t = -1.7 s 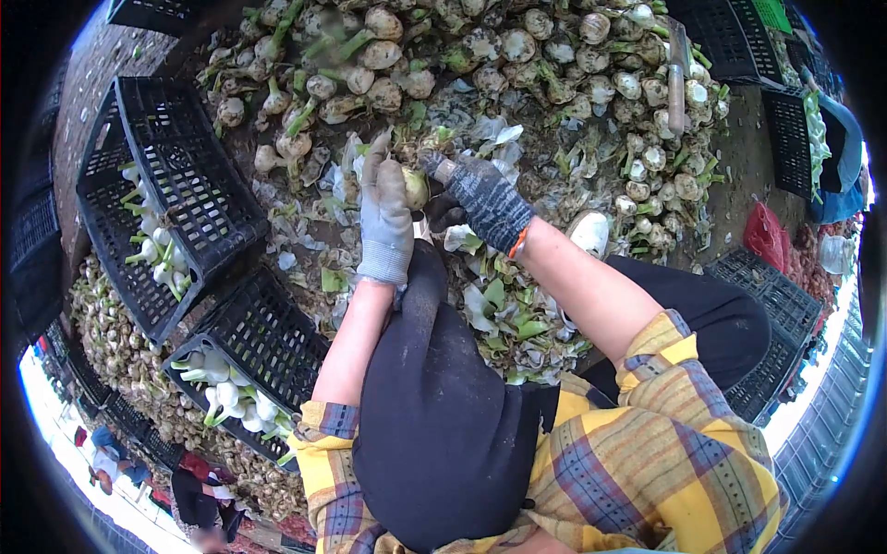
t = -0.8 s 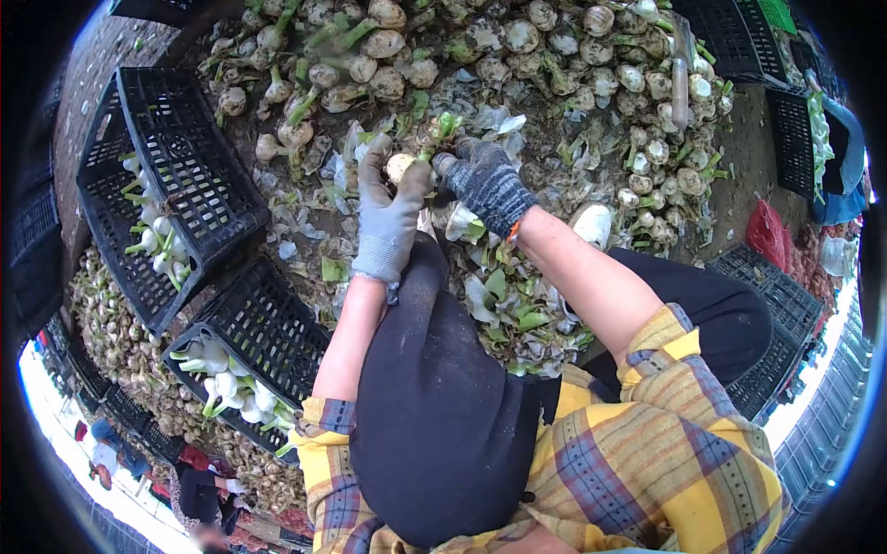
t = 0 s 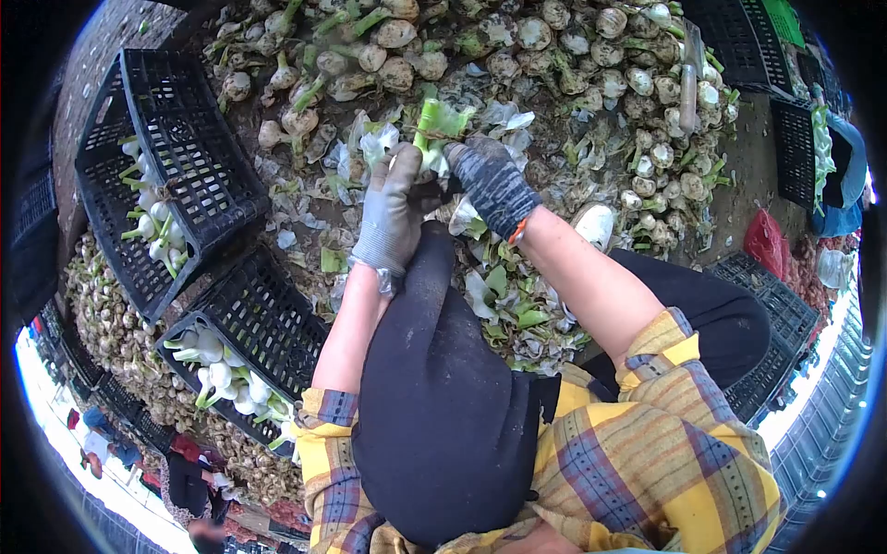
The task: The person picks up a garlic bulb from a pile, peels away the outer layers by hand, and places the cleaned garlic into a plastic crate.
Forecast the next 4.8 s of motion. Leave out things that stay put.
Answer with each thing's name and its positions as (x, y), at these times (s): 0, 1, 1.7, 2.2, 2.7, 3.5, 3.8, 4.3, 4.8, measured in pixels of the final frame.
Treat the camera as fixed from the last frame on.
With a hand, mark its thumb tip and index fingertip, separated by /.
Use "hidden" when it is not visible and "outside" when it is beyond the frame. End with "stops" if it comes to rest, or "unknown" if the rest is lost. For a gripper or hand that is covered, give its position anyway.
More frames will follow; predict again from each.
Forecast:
garlic bulb with green stem: (428, 155) (388, 164) (410, 186) (412, 180) (404, 182) (406, 183) (401, 180) (389, 179) (406, 191)
left hand: (410, 151)/(414, 147) (366, 150)/(384, 150) (389, 153)/(416, 153) (391, 150)/(399, 149) (372, 146)/(401, 150) (378, 152)/(397, 152) (358, 151)/(389, 148) (360, 157)/(392, 152) (380, 157)/(411, 155)
right hand: (453, 167)/(449, 160) (471, 154)/(462, 146) (418, 182)/(420, 186) (440, 178)/(442, 168) (432, 177)/(429, 168) (432, 183)/(433, 182) (437, 165)/(430, 167) (450, 161)/(438, 157) (418, 179)/(416, 189)

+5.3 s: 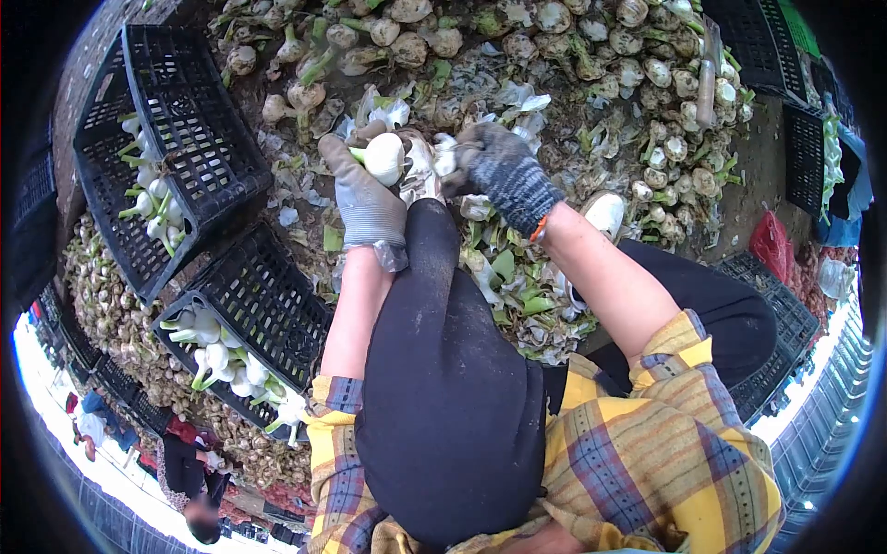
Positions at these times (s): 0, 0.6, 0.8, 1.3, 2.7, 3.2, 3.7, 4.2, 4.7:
garlic bulb with green stem: (384, 158) (383, 160) (306, 190) hidden hidden hidden hidden hidden hidden
left hand: (331, 139)/(391, 129) (352, 143)/(379, 138) (264, 182)/(296, 158) (274, 133)/(308, 106) (409, 123)/(404, 107) (408, 121)/(410, 109) (405, 122)/(418, 124) (402, 123)/(413, 124) (395, 126)/(414, 124)
right hand: (458, 155)/(452, 154) (457, 161)/(454, 159) (462, 171)/(461, 166) (527, 71)/(532, 40) (435, 132)/(426, 128) (442, 133)/(446, 135) (449, 128)/(455, 128) stops

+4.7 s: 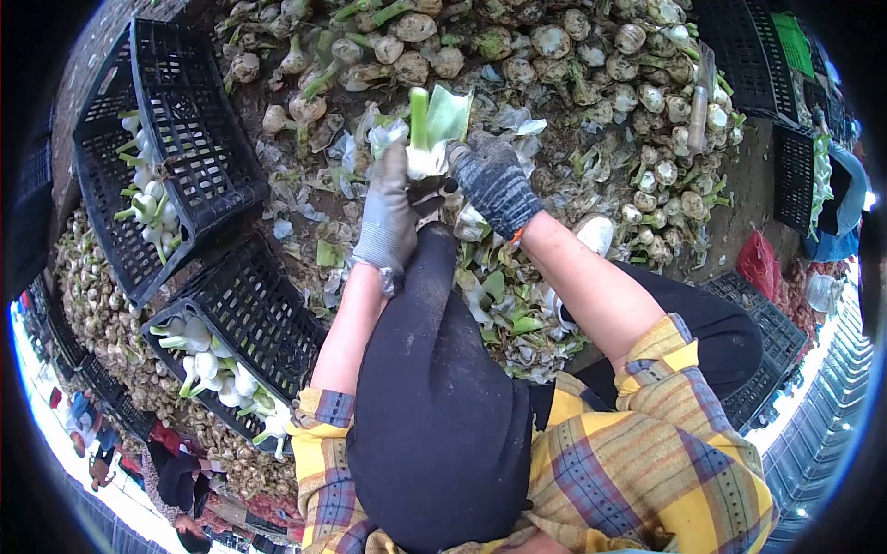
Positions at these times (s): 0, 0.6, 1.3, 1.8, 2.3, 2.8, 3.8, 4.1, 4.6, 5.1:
garlic bulb with green stem: (421, 158) (405, 169) (406, 180) (412, 178) (402, 178) (407, 180) (408, 180) (405, 185) (388, 180) (382, 187)
left hand: (397, 147)/(415, 145) (390, 143)/(402, 142) (370, 146)/(402, 149) (395, 149)/(404, 143) (374, 150)/(396, 136) (383, 146)/(401, 140) (387, 148)/(393, 141) (375, 145)/(395, 137) (361, 154)/(378, 143) (364, 164)/(378, 151)
right hand: (448, 154)/(453, 156) (446, 161)/(439, 152) (430, 174)/(440, 179) (436, 178)/(435, 176) (455, 153)/(440, 158) (442, 164)/(446, 156) (431, 178)/(444, 172) (429, 176)/(426, 170) (462, 156)/(463, 140) (411, 204)/(406, 189)

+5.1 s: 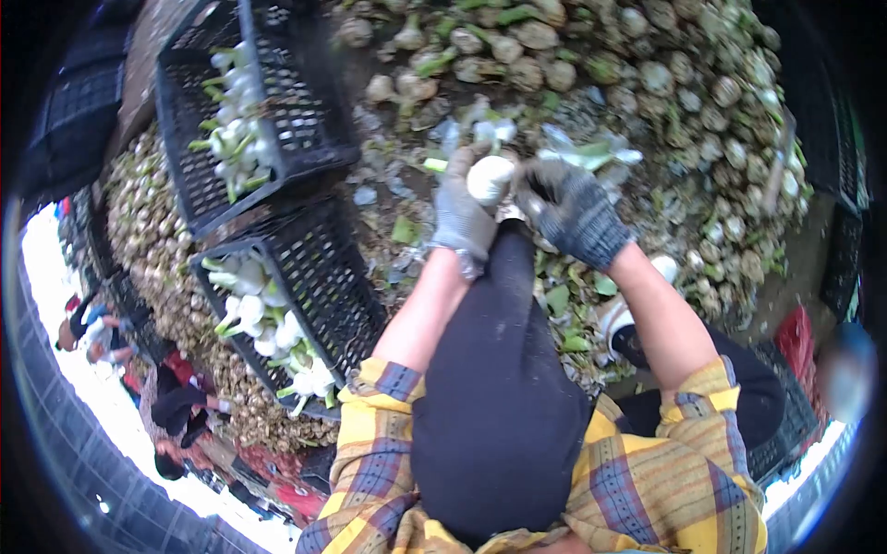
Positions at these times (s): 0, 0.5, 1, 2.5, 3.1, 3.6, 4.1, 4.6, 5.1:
garlic bulb with green stem: (489, 179) (197, 177) hidden hidden hidden hidden hidden hidden hidden
garlic bulb with green stem: hidden hidden hidden (539, 159) (542, 178) (534, 178) (529, 159) (575, 163) (658, 551)
left hand: (478, 153)/(491, 144) (204, 197)/(235, 143) (499, 125)/(519, 121) (521, 137)/(509, 119) (555, 150)/(540, 129) (508, 131)/(537, 144) (538, 151)/(521, 136) (570, 136)/(581, 151) outside
right hand: (519, 202)/(517, 186) (585, 189)/(576, 178) (592, 206)/(591, 186) (568, 149)/(560, 148) (559, 171)/(546, 159) (557, 175)/(546, 169) (568, 173)/(568, 165) (597, 207)/(589, 177) (739, 523)/(707, 479)

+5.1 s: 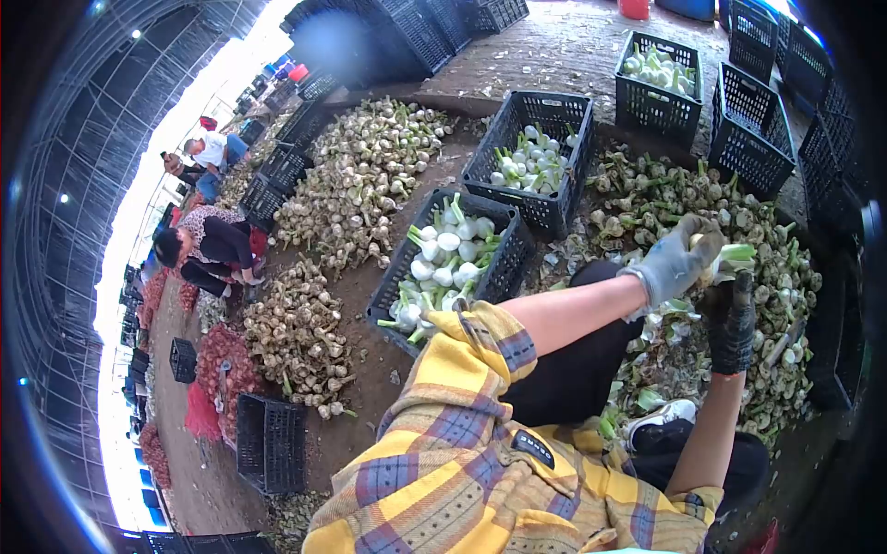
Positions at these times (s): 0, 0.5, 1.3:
garlic bulb with green stem: (707, 259) (694, 349) (671, 341)
left hand: (718, 237)/(705, 230) (701, 318)/(705, 321) (687, 341)/(680, 325)
right hand: (738, 277)/(718, 275) (718, 348)/(700, 342) (684, 350)/(681, 344)

